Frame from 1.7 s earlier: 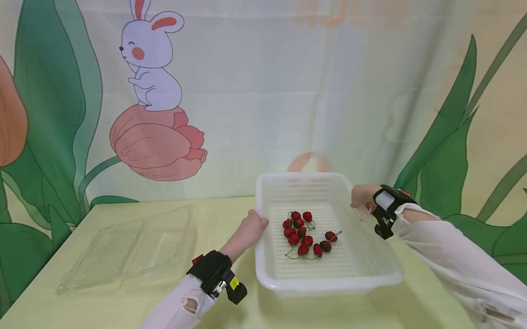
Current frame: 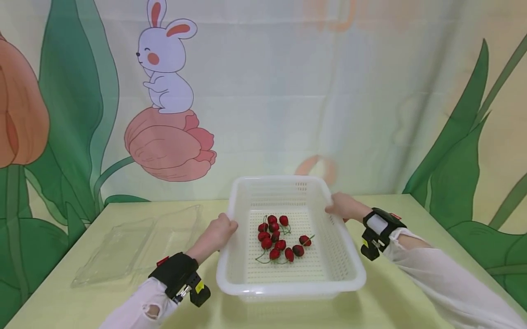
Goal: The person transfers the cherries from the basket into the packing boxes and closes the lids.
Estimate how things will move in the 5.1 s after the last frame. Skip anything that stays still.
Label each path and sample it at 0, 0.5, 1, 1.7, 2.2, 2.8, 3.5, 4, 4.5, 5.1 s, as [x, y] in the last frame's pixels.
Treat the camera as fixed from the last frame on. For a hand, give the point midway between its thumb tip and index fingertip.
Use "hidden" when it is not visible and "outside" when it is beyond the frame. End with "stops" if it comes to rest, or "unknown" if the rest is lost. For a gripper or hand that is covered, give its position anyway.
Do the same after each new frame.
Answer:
white plastic basket: [287, 239] [276, 239] stops
left hand: [229, 218] [220, 219] [218, 219] [217, 219] [218, 218] [218, 219] [229, 204] [244, 196] [254, 200] [252, 206]
right hand: [314, 203] [307, 198] [303, 204] stops

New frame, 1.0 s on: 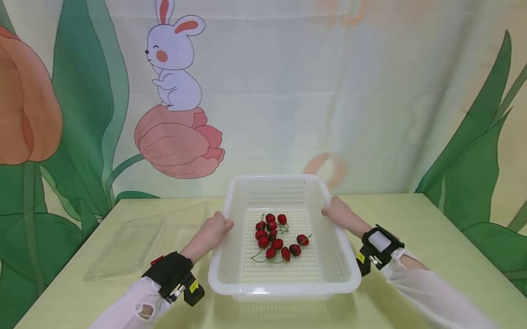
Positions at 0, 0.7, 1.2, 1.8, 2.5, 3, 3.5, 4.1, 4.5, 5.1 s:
left hand: [226, 217] [225, 217] [226, 216] [226, 218] [237, 202] [252, 195] [262, 198] [260, 205] [259, 210] [259, 209]

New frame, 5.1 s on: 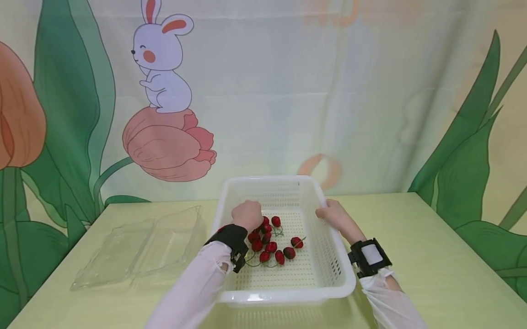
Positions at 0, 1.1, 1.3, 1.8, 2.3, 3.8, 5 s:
pair of red cherries: [254, 234] [259, 227] [259, 226] [260, 223] [260, 218] [254, 199] [220, 192]
left hand: [253, 212] [254, 206] [255, 205] [254, 204] [254, 200] [246, 185] [215, 180]

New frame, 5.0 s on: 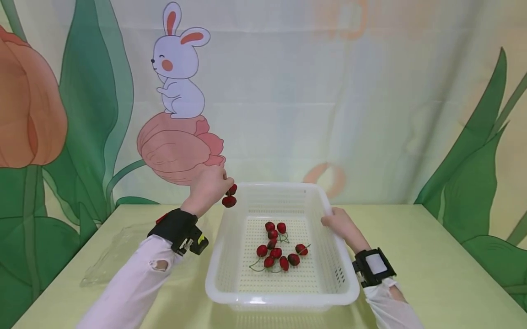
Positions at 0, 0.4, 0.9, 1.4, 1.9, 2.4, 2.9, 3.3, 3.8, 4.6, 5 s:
pair of red cherries: [230, 196] [221, 197] [203, 201] [184, 210] [176, 223] [175, 231] [175, 235] [178, 236] stops
left hand: [224, 184] [216, 182] [199, 186] [183, 196] [177, 208] [175, 215] [175, 219] [176, 220] [180, 220] [177, 214] [177, 208]

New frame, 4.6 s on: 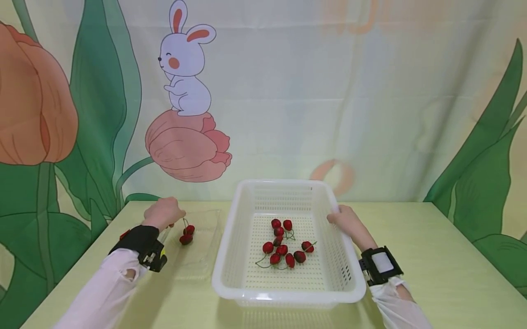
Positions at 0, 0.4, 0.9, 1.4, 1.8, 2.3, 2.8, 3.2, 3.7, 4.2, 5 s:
left hand: [184, 211] [185, 205] [196, 194] [216, 184] [224, 184] [239, 188] [252, 191] [264, 197] [279, 206] [291, 220] [302, 235]

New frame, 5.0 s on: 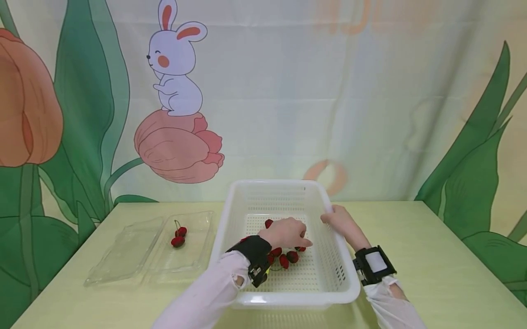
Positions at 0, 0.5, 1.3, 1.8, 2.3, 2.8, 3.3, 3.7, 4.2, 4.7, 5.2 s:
pair of red cherries: [296, 252] [296, 252] [297, 250] [297, 242] [298, 238] [296, 231] [294, 224] [292, 217] [289, 210] [282, 203] [277, 193]
left hand: [295, 236] [291, 237] [290, 230] [288, 224] [286, 220] [285, 215] [281, 209] [278, 203] [276, 197] [270, 191] [264, 183]

